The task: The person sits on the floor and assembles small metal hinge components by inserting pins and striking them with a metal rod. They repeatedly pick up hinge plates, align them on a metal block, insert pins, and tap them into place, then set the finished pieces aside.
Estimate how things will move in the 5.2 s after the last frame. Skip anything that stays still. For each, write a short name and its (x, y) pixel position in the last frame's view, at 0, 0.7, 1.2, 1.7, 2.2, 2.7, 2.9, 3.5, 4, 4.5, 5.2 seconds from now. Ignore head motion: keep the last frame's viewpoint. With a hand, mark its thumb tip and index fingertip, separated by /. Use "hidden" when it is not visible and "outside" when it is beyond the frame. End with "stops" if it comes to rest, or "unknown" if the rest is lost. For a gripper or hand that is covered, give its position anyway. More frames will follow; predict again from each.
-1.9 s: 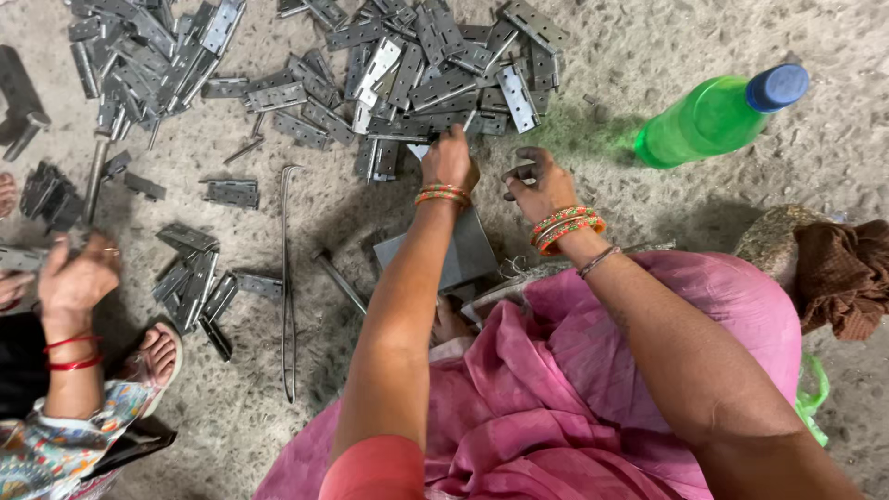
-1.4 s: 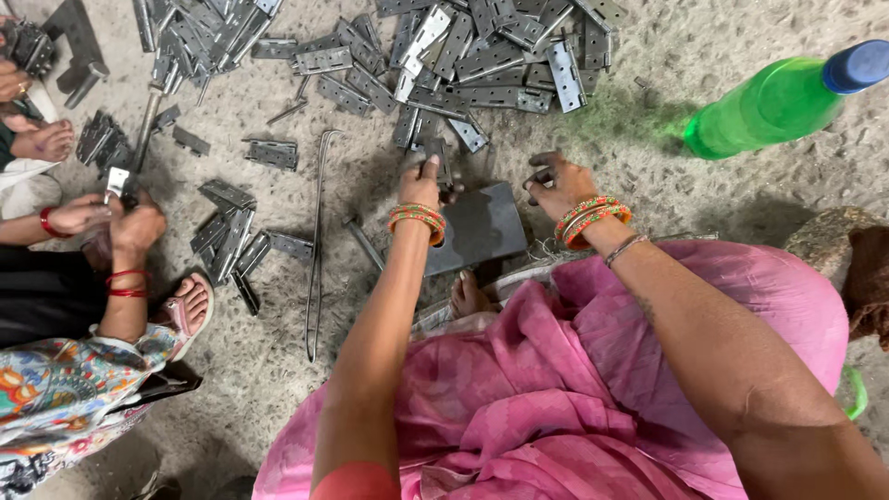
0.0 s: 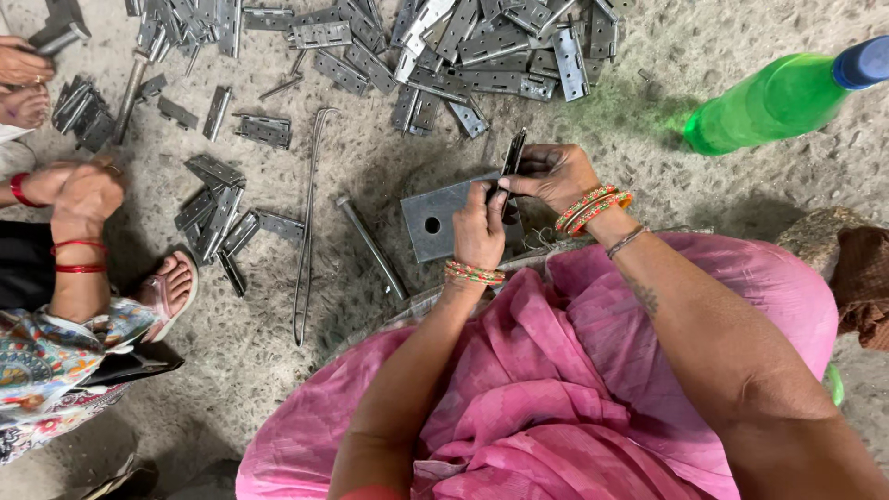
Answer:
long steel bolt-shaped rod: (372, 249) (362, 231) (362, 235) (278, 162) (379, 170) (456, 207) (437, 187) (443, 211) (402, 192) (411, 236) (430, 196)
steel butt hinge: (511, 167) (492, 151) (460, 177) (462, 182) (464, 192) (481, 198) (473, 194) (477, 201) (492, 182) (468, 206) (462, 210)
left hand: (500, 192)/(493, 187) (401, 249)/(387, 245) (390, 248)/(383, 249) (354, 197)/(336, 181) (399, 207)/(393, 197) (460, 229)/(447, 235) (446, 215)/(435, 223) (448, 225)/(440, 233) (419, 221)/(410, 233) (432, 265)/(421, 253) (436, 224)/(432, 225)
right hand: (506, 183)/(513, 166) (495, 160)/(506, 123) (482, 181)/(467, 149) (485, 169)/(482, 152) (492, 182)/(488, 167) (502, 192)/(501, 185) (506, 195)/(508, 182) (508, 185)/(509, 171) (512, 164)/(514, 140) (469, 194)/(470, 179) (460, 195)/(461, 176)

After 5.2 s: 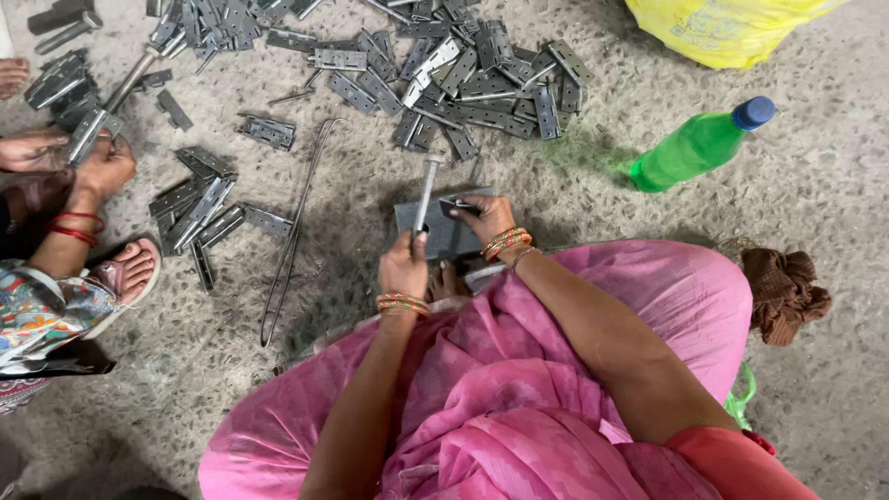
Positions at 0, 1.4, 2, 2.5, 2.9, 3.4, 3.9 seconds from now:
long steel bolt-shaped rod: (424, 203) (393, 226) (390, 248) stops
steel butt hinge: (461, 206) (533, 183) stops
steel butt hinge: hidden (552, 117) (471, 196) (437, 209) (375, 167) (453, 226) (474, 203)
left hand: (423, 233)/(416, 236) (413, 233)/(406, 226) (448, 229)/(432, 187) (439, 217)/(429, 208) (391, 196)/(370, 178) (450, 236)/(442, 225) (468, 215)/(458, 212)
right hand: (448, 208)/(450, 192) (540, 138)/(561, 126) (479, 194)/(482, 183) (497, 183)/(494, 181) (486, 198)/(481, 192) (456, 218)/(467, 213) (463, 198)/(481, 188)

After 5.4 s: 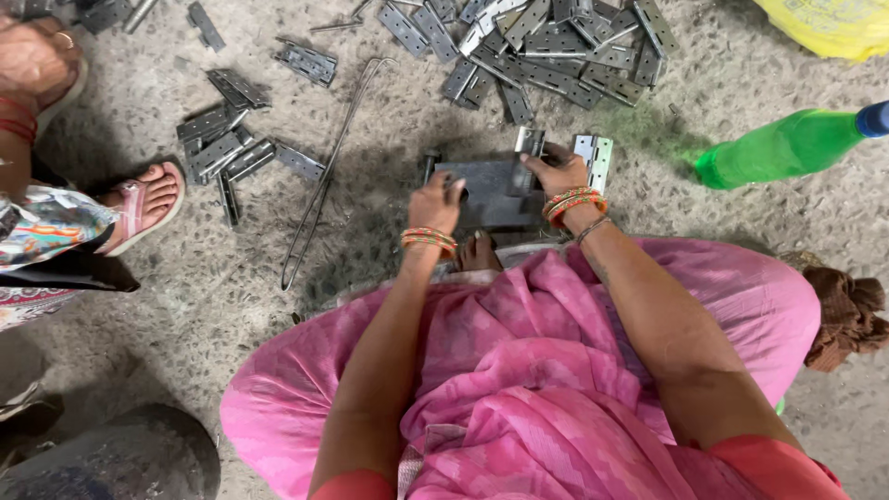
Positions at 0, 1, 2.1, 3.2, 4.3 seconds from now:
long steel bolt-shaped rod: (428, 178) (419, 183) (484, 155) (479, 134) (453, 169)
steel butt hinge: (526, 157) (518, 169) (529, 173) (533, 165) (541, 172)
left hand: (465, 175)/(450, 168) (415, 200)/(408, 201) (471, 188)/(456, 200) (462, 185)/(451, 186) (448, 189)/(439, 186)
right hand: (521, 154)/(528, 147) (504, 187)/(526, 147) (517, 184)/(548, 155) (517, 160)/(538, 143) (523, 157)/(544, 138)

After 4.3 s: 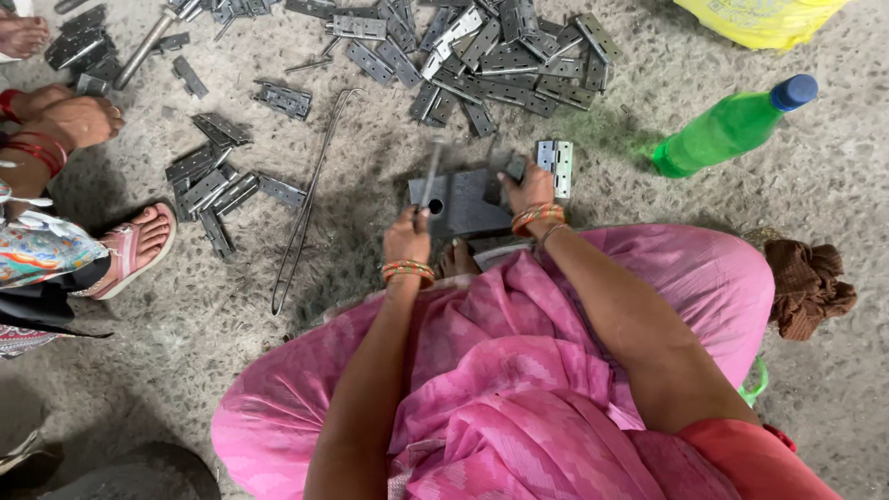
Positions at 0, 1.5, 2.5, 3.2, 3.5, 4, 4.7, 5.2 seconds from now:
long steel bolt-shaped rod: (428, 185) (407, 195) (401, 224) stops
steel butt hinge: (506, 176) (577, 168) stops
steel butt hinge: (565, 92) (564, 99) (432, 128) (451, 183) (502, 197) (478, 171) (555, 162) (562, 174)
left hand: (425, 204)/(417, 202) (442, 202)/(435, 194) (446, 162)/(430, 148) (461, 201)/(446, 186) (491, 214)/(482, 194) (464, 187)/(473, 186) (477, 203)/(481, 204) (471, 200)/(480, 198)
right hand: (492, 167)/(510, 147) (581, 98)/(576, 81) (528, 145)/(522, 145) (501, 179)/(503, 168) (487, 173)/(508, 163) (484, 173)/(490, 144) (559, 160)/(540, 128) (575, 149)/(573, 125)

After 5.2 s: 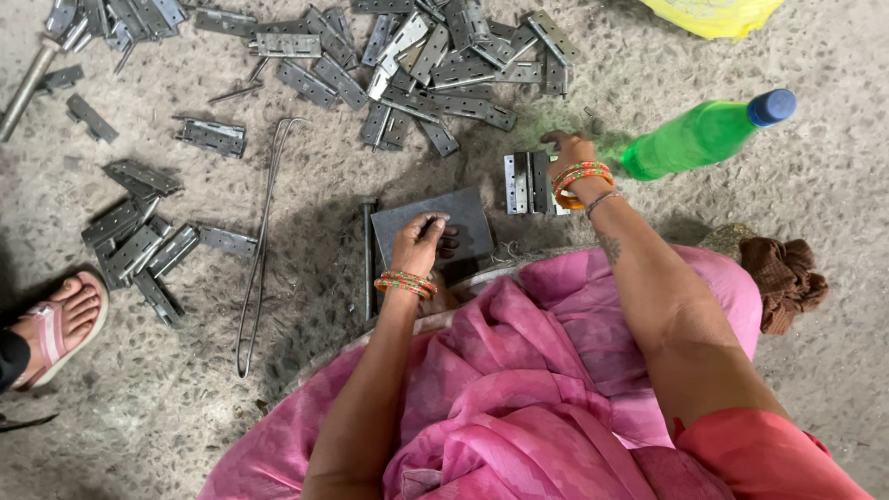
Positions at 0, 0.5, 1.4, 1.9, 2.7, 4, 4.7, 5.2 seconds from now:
steel butt hinge: (488, 114) (488, 114) (508, 112) (487, 213) (407, 218) (538, 164) (558, 178) (558, 178)
steel butt hinge: (410, 104) (410, 104) (410, 104) (410, 104) (410, 104) (410, 104) (410, 104) (384, 110)
left hand: (440, 221)/(448, 217) (447, 219)/(453, 216) (447, 212)/(451, 208) (482, 233)/(472, 192) (438, 213)/(430, 220) (457, 220)/(462, 218) (454, 220)/(461, 216) (446, 213)/(451, 210)
right hand: (541, 154)/(535, 129) (502, 118)/(513, 93) (504, 104)/(519, 93) (501, 189)/(502, 172) (514, 158)/(509, 149) (530, 158)/(539, 146) (461, 134)/(464, 99) (433, 125)/(423, 95)

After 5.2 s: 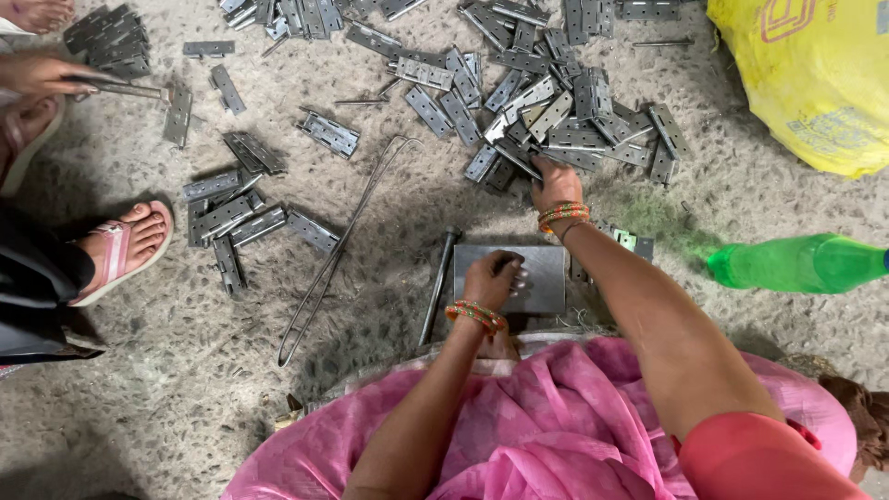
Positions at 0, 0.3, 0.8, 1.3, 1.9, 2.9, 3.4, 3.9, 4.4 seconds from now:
steel butt hinge: (525, 158) (536, 210) (540, 258) (494, 234) (484, 251) (539, 259) (517, 259) (510, 263) (601, 264)
left hand: (515, 261)/(520, 259) (502, 260)/(486, 230) (540, 277)/(526, 261) (497, 258)/(485, 257) (503, 246)/(486, 266) (531, 280)/(538, 285) (516, 275)/(512, 260) (502, 268)/(502, 258) (586, 230)/(581, 218)
right hand: (529, 177)/(529, 148) (541, 209)/(546, 195) (579, 236)/(577, 234) (545, 247)/(553, 236) (542, 265)/(544, 252) (541, 256)/(537, 240) (523, 270)/(520, 253) (677, 198)/(676, 177) (646, 206)/(645, 186)

